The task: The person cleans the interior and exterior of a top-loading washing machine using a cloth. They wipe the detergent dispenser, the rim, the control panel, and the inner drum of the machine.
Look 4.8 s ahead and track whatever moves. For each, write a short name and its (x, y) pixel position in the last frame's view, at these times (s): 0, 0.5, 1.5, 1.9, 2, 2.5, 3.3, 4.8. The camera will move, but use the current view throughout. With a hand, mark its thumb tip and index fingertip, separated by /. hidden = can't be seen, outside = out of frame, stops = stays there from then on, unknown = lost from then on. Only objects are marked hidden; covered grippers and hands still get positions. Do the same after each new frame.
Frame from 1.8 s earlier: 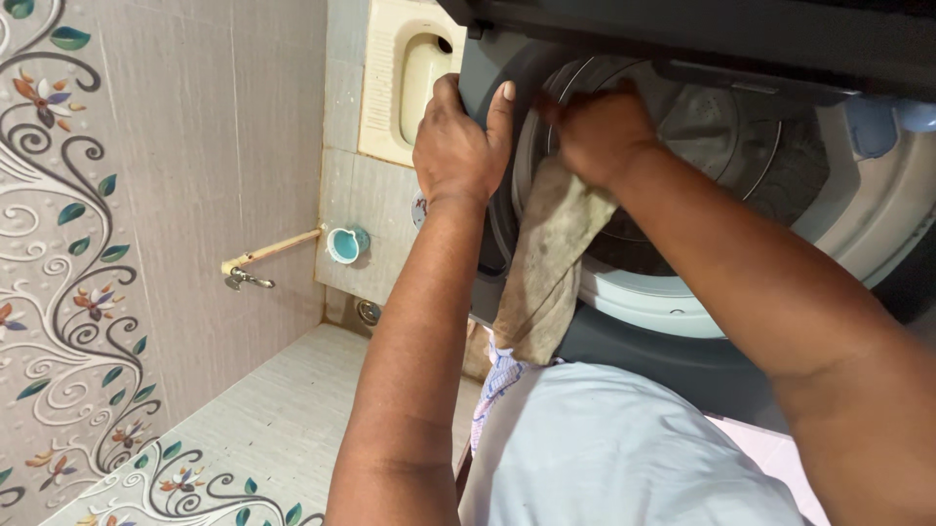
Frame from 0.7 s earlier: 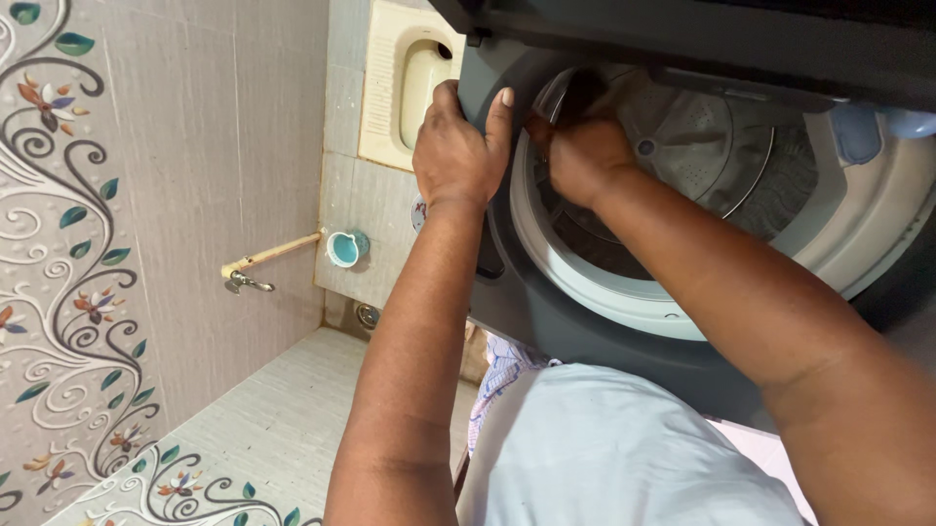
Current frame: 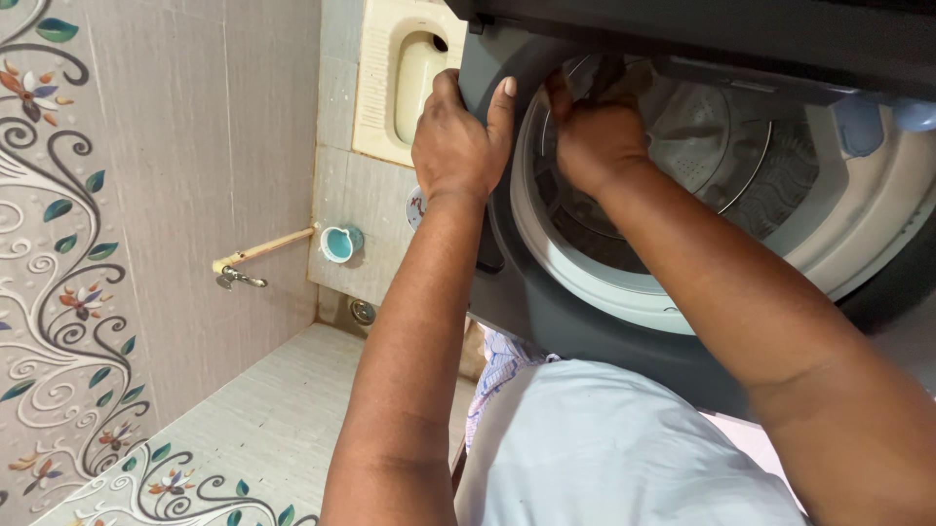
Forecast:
dirty beige cleaning cloth: (620, 85) (581, 181) (672, 238) (639, 256) (630, 255) (612, 236) (568, 187) (720, 203)
left hand: (509, 83)/(458, 82) (508, 82)/(458, 80) (510, 80)/(458, 78) (512, 79)/(460, 77) (511, 79)/(461, 78) (512, 81)/(461, 74) (513, 84)/(461, 77) (524, 70)/(470, 74)
right hand: (573, 135)/(556, 72) (582, 142)/(554, 79) (620, 288)/(566, 278) (650, 305)/(602, 302) (640, 297)/(593, 292) (606, 275)/(600, 270) (570, 240)/(563, 242) (710, 288)/(720, 284)

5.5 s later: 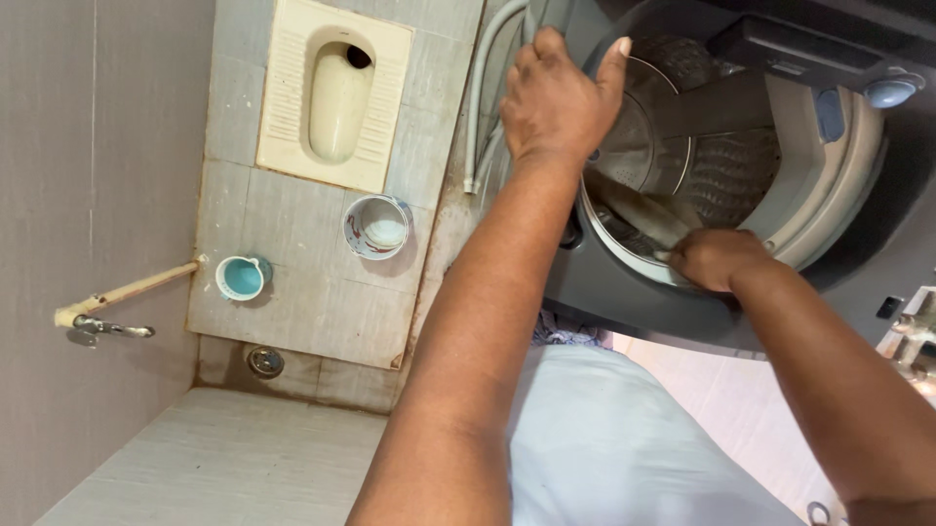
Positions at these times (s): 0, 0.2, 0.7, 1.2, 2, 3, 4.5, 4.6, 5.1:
dirty beige cleaning cloth: (646, 216) (670, 226) (691, 244) (740, 254) (713, 232) (700, 228) (811, 242) (826, 233) (866, 229)
left hand: (623, 46)/(550, 47) (621, 47)/(546, 46) (617, 36)/(542, 37) (614, 37)/(540, 37) (647, 38)/(593, 6) (623, 83)/(600, 19) (675, 142)/(676, 111) (686, 116)/(685, 81) (707, 84)/(701, 71)
right hand: (666, 257)/(672, 263) (644, 257)/(644, 257) (746, 303)/(731, 291) (770, 292)/(763, 287) (775, 269)/(774, 271) (763, 270)/(762, 275) (798, 282)/(797, 282) (810, 281)/(808, 280) (845, 280)/(847, 282)

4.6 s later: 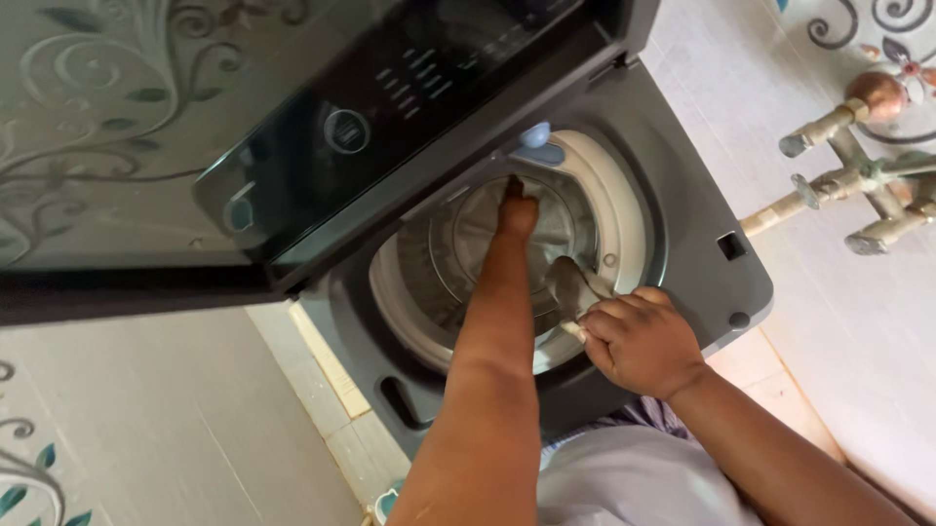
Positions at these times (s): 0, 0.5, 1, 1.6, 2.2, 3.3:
dirty beige cleaning cloth: (575, 289) (592, 273) (599, 261) (576, 299) (560, 324) (536, 298)
left hand: (532, 193)/(515, 169) (536, 153)/(530, 145) (537, 154)/(538, 152) (571, 285)/(577, 267) (573, 349)/(564, 331) (520, 288)/(537, 291)
right hand: (588, 336)/(590, 333) (597, 327)/(604, 325) (600, 320)/(605, 317) (591, 323)/(587, 317) (586, 335)/(579, 327) (626, 303)/(628, 286)

